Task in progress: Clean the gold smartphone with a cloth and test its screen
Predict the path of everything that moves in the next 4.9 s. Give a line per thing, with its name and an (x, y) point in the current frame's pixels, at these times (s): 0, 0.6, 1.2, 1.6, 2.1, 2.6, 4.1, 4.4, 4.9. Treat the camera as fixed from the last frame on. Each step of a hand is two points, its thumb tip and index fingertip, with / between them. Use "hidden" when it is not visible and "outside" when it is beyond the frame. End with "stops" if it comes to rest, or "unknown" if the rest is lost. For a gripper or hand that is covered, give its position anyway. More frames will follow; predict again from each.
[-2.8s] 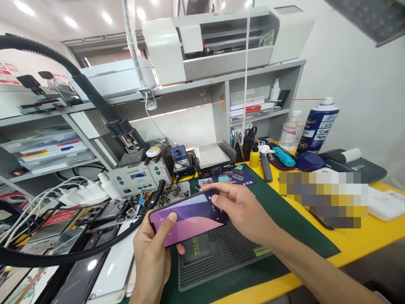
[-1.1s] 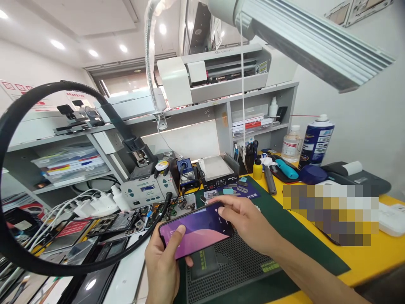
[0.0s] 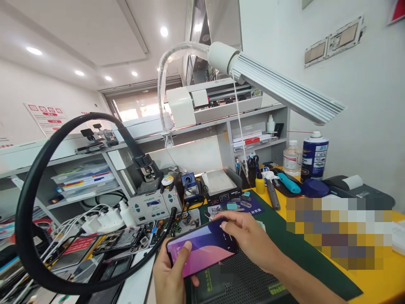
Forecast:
smartphone with purple wallpaper: (202, 247) (204, 248) (206, 255) (221, 222) (208, 246) (205, 254) stops
left hand: (191, 239)/(185, 244) (193, 239)/(186, 246) (178, 223)/(194, 227) (201, 243)/(203, 228) (185, 244)/(185, 236) (188, 247)/(185, 246) (184, 246)/(182, 251) (186, 249)/(183, 251) (184, 249)/(183, 249)
right hand: (220, 222)/(211, 220) (220, 220)/(212, 222) (216, 280)/(210, 266) (208, 244)/(202, 232) (211, 235)/(209, 231) (207, 250)/(207, 234) (206, 255)/(207, 241) (207, 247)/(208, 241) (206, 247)/(208, 241)

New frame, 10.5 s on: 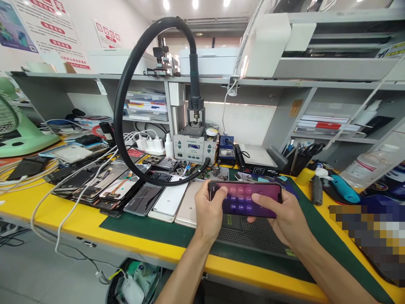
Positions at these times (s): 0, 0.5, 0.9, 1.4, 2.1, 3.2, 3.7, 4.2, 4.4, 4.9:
left hand: (225, 186)/(226, 187) (222, 185)/(223, 187) (222, 186)/(223, 187) (224, 186)/(224, 187) (227, 183)/(225, 187) (219, 186)/(223, 190) stops

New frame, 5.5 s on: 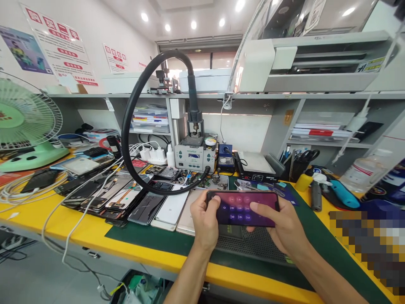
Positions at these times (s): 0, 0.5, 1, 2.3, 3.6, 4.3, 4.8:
smartphone with purple wallpaper: (243, 209) (243, 209) (244, 208) (244, 208) (246, 202) (239, 191) (248, 197)
left hand: (217, 196)/(222, 197) (220, 194)/(223, 196) (225, 197)/(223, 199) (225, 196)/(222, 198) (230, 196)/(230, 189) (223, 193)/(224, 187) (233, 199)/(233, 193)
right hand: (250, 208)/(252, 204) (248, 205)/(250, 200) (249, 202)/(250, 201) (250, 202)/(251, 202) (253, 195)/(254, 195) (250, 214)/(246, 186) (256, 215)/(252, 173)

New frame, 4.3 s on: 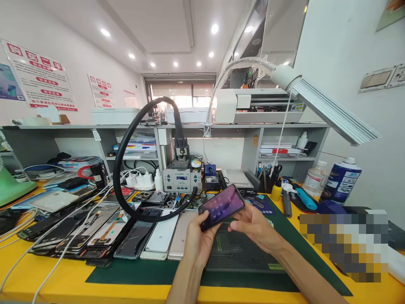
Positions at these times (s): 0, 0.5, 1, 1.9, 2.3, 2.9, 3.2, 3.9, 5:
smartphone with purple wallpaper: (222, 207) (230, 211) (227, 213) (228, 224) (225, 221) stops
left hand: (210, 211)/(210, 205) (218, 215)/(218, 209) (213, 211)/(207, 202) (219, 216)/(216, 214) (220, 211)/(213, 204) (222, 213)/(214, 209) (215, 211)/(212, 203) (212, 211)/(211, 207) (214, 210)/(215, 208)
right hand: (231, 225)/(227, 202) (235, 226)/(230, 190) (249, 201)/(236, 189) (229, 220)/(225, 220) (227, 215)/(227, 219) (227, 214)/(224, 212) (228, 212)/(227, 215) (227, 214)/(222, 212) (227, 213)/(223, 212)

